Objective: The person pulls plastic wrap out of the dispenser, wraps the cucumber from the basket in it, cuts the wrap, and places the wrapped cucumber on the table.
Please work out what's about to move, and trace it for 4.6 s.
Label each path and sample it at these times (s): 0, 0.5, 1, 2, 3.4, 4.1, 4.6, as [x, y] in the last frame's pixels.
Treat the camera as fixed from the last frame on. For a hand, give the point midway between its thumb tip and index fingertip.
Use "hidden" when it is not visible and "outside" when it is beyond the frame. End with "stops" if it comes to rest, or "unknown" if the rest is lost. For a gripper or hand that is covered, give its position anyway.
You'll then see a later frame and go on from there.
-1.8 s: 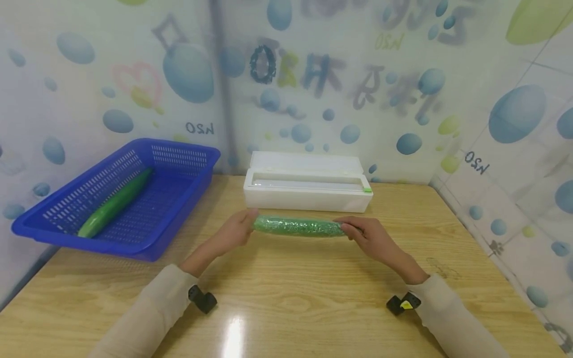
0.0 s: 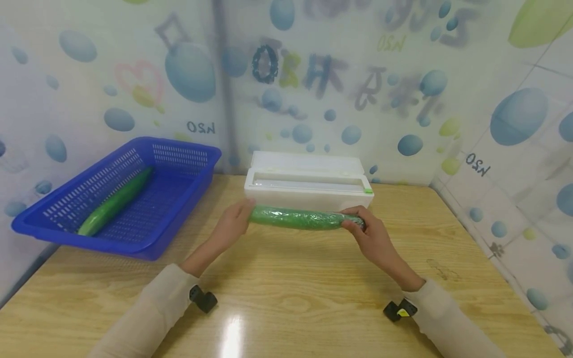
plastic-wrapped green cucumber: [305, 220] [302, 220] [297, 219] [288, 220] [298, 221] [318, 224] [337, 230]
left hand: [245, 209] [242, 205] [238, 215] [233, 211] [239, 206] [275, 222] [294, 234]
right hand: [338, 219] [339, 223] [335, 222] [333, 230] [353, 222] [368, 219] [380, 221]

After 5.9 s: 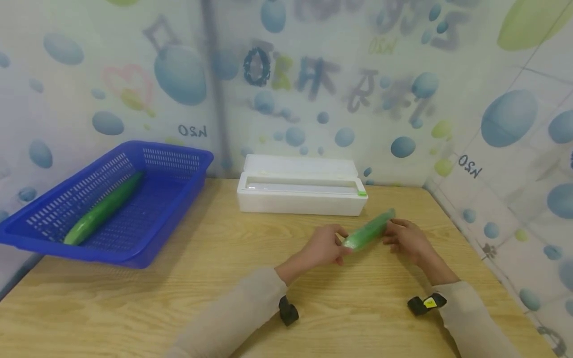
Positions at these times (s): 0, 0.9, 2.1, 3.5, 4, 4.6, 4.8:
plastic-wrapped green cucumber: [370, 231] [388, 230] [391, 225] stops
left hand: [346, 244] [361, 251] [276, 212] [259, 184] [253, 182] [251, 177] [250, 176]
right hand: [386, 220] [386, 218] [390, 204] [333, 190] [333, 189] [344, 184] [346, 182]

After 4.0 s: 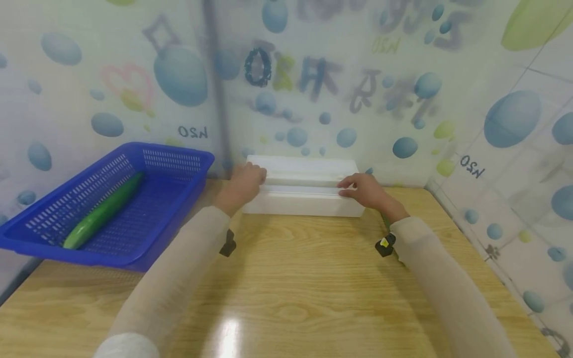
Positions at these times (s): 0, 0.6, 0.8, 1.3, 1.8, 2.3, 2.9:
clear plastic wrap sheet: [304, 187] [305, 184] [306, 183] [307, 179] [308, 175] [310, 170] hidden
left hand: [254, 183] [252, 178] [251, 178] [246, 175] [247, 166] [247, 154] unknown
right hand: [335, 190] [346, 186] [348, 183] [351, 175] [355, 165] [361, 156] unknown

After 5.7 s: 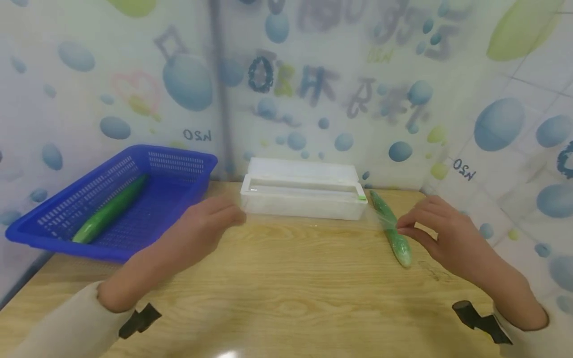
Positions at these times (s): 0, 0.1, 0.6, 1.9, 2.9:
clear plastic wrap sheet: [313, 205] [313, 214] [307, 235] [304, 241] [303, 244]
left hand: [231, 221] [231, 236] [238, 281] [239, 288] [228, 269]
right hand: [396, 234] [393, 246] [371, 288] [357, 290] [359, 296]

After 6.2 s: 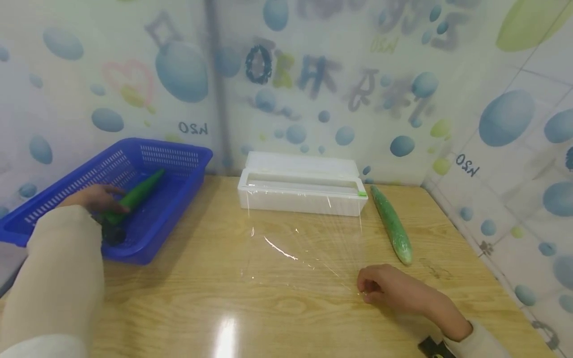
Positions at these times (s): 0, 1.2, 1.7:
smooth green cucumber: [132, 200] [133, 174] hidden
left hand: [121, 205] [130, 175] unknown

